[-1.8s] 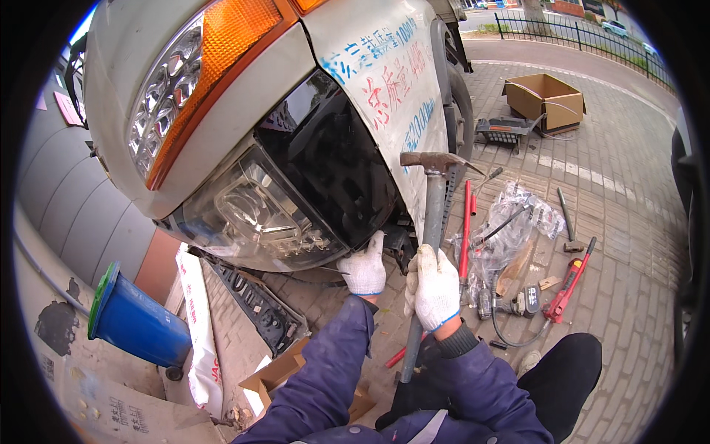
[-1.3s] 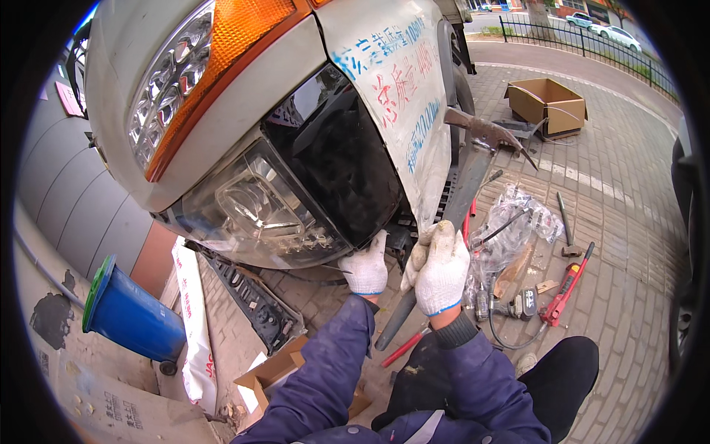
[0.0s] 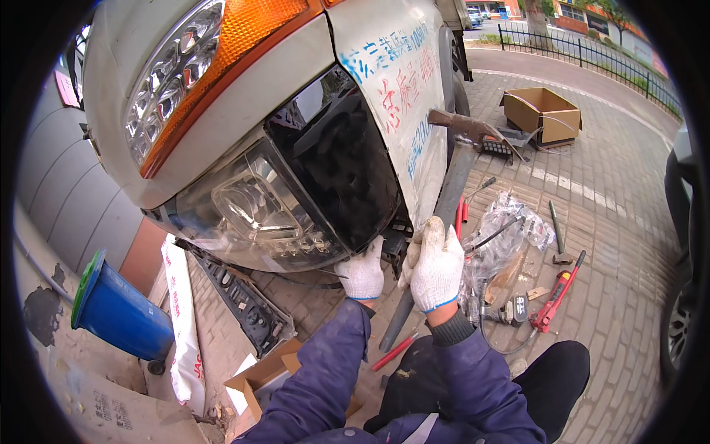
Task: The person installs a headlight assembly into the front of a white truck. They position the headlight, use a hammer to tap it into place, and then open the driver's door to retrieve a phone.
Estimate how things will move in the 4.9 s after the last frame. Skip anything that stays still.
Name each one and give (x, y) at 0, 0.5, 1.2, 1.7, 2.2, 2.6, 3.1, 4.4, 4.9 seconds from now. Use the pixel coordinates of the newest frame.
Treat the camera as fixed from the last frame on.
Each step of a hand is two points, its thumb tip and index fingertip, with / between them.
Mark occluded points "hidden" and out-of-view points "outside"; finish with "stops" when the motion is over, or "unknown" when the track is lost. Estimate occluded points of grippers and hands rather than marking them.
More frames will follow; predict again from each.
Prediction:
claw hammer with grey pipe handle: (447, 205) (428, 204) (436, 219) (418, 226) (446, 222) (435, 221) (442, 218) (422, 263) (435, 264)
right hand: (421, 218)/(410, 229) (416, 219)/(407, 233) (430, 228)/(416, 247) (418, 237)/(408, 249) (418, 237)/(407, 245) (416, 232)/(406, 238) (425, 232)/(416, 249) (414, 268)/(406, 281) (423, 269)/(417, 284)

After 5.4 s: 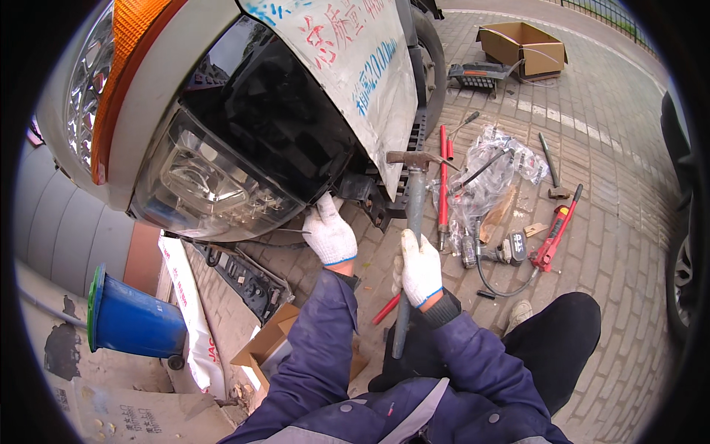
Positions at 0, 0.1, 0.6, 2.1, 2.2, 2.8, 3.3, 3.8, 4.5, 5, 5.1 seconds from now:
claw hammer with grey pipe handle: (414, 224) (420, 223) (441, 217) (445, 219) (445, 220) (443, 220) (445, 221) (451, 218) (443, 211) (407, 216) (401, 216)
left hand: (322, 190)/(331, 201) (320, 191)/(330, 203) (336, 195)/(332, 196) (326, 192)/(329, 200) (325, 194)/(329, 200) (363, 206)/(365, 181) (359, 199)/(347, 172) (356, 201)/(347, 183) (356, 196)/(349, 187) (350, 193)/(343, 170) (352, 194)/(344, 171)
right hand: (407, 230)/(402, 247) (412, 229)/(406, 247) (433, 219)/(427, 237) (439, 221)/(427, 242) (439, 220)/(427, 241) (438, 220)/(426, 240) (441, 219)/(429, 240) (450, 219)/(439, 238) (437, 216)/(427, 235) (402, 223)/(393, 242) (395, 225)/(387, 243)

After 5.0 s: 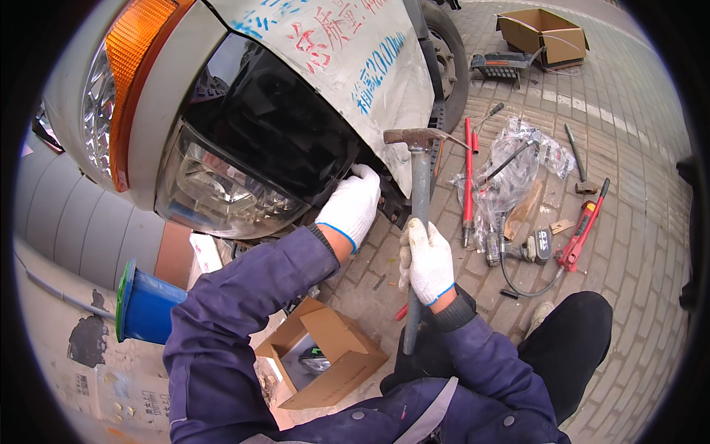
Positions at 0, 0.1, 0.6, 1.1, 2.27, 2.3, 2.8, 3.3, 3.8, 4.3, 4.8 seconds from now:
claw hammer with grey pipe handle: (419, 213) (413, 213) (484, 209) (469, 210) (467, 226) (454, 226) (424, 230) (435, 224) (464, 229) (452, 229) (427, 231)
left hand: (365, 191)/(357, 168) (366, 191)/(357, 169) (374, 190)/(361, 168) (372, 192)/(359, 168) (378, 190)/(367, 167) (378, 190)/(367, 166) (380, 190)/(369, 166) (374, 196)/(369, 168) stops
right hand: (413, 221)/(406, 239) (407, 223)/(400, 241) (459, 221)/(435, 228) (437, 216)/(420, 227) (446, 227)/(428, 241) (432, 227)/(417, 244) (416, 232)/(409, 249) (431, 230)/(420, 243) (455, 231)/(436, 241) (431, 230)/(419, 245) (428, 231)/(418, 251)

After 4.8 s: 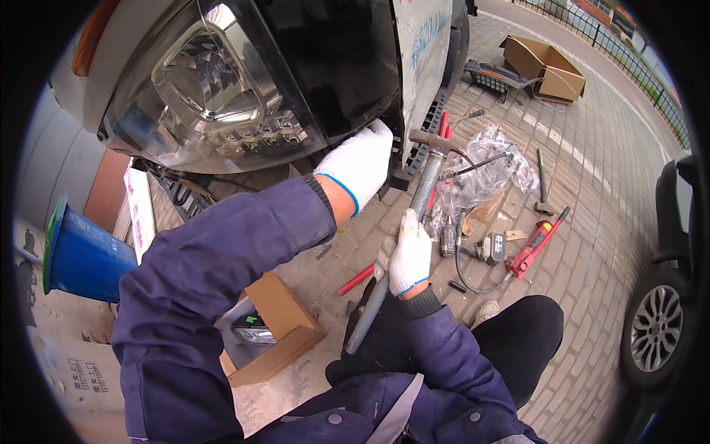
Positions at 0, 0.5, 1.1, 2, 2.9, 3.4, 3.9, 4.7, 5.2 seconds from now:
claw hammer with grey pipe handle: (417, 209) (447, 212) (410, 205) (414, 208) (410, 202) (413, 213) (435, 227) (417, 221) (413, 228)
right hand: (418, 209)/(401, 226) (440, 215)/(419, 225) (415, 210)/(399, 222) (407, 207)/(399, 225) (409, 204)/(398, 223) (411, 214)/(393, 230) (424, 223)/(406, 235) (407, 221)/(391, 238) (408, 230)/(388, 245)

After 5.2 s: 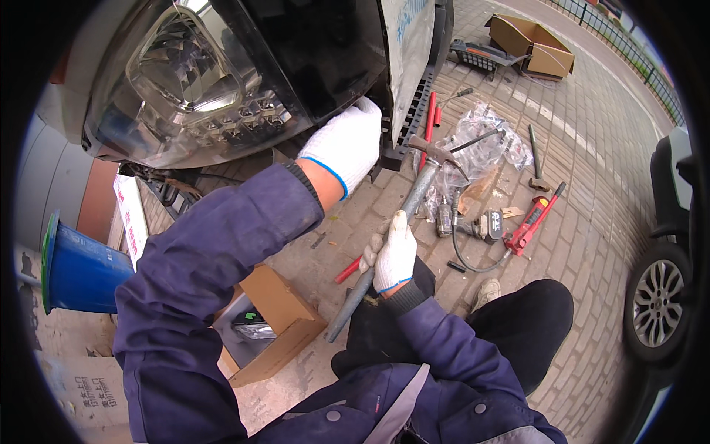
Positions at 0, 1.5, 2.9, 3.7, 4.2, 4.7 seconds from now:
claw hammer with grey pipe handle: (408, 209) (464, 248) (475, 263) stops
left hand: (368, 131)/(363, 102) (361, 143)/(349, 144) (291, 160)/(298, 179) (397, 381)/(377, 353) (586, 224)/(533, 161) unknown
right hand: (403, 211)/(384, 228) (469, 232)/(462, 231) (480, 210)/(479, 209) (554, 321)/(547, 328) (598, 330)/(591, 336) (627, 211)/(622, 223)

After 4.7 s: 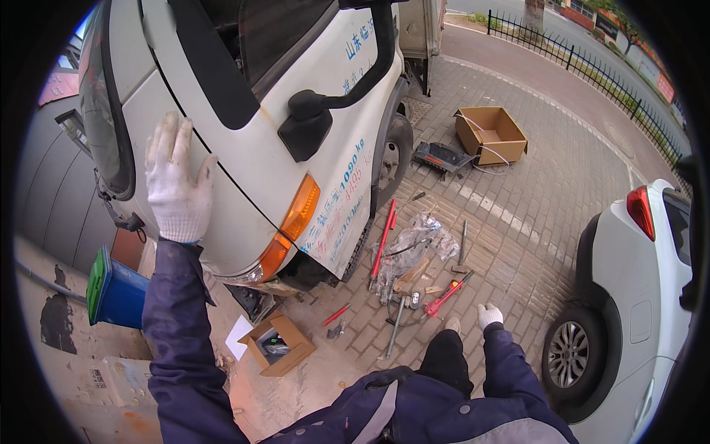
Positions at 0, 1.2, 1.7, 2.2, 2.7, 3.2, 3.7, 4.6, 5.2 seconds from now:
white truck door with lettering: (316, 105) (316, 105) (321, 122) (316, 140) (324, 127) (328, 115) (323, 125) (314, 136) (327, 120)
left hand: (208, 160)/(190, 121) (185, 61)/(156, 33) unknown
right hand: (479, 304)/(481, 309) (454, 126)/(457, 125) (385, 55)/(383, 43) (385, 57)/(385, 50) (401, 60)/(401, 52) (414, 62)/(415, 53) (408, 55)/(404, 49) (383, 54)/(383, 51) (406, 58)/(408, 56)

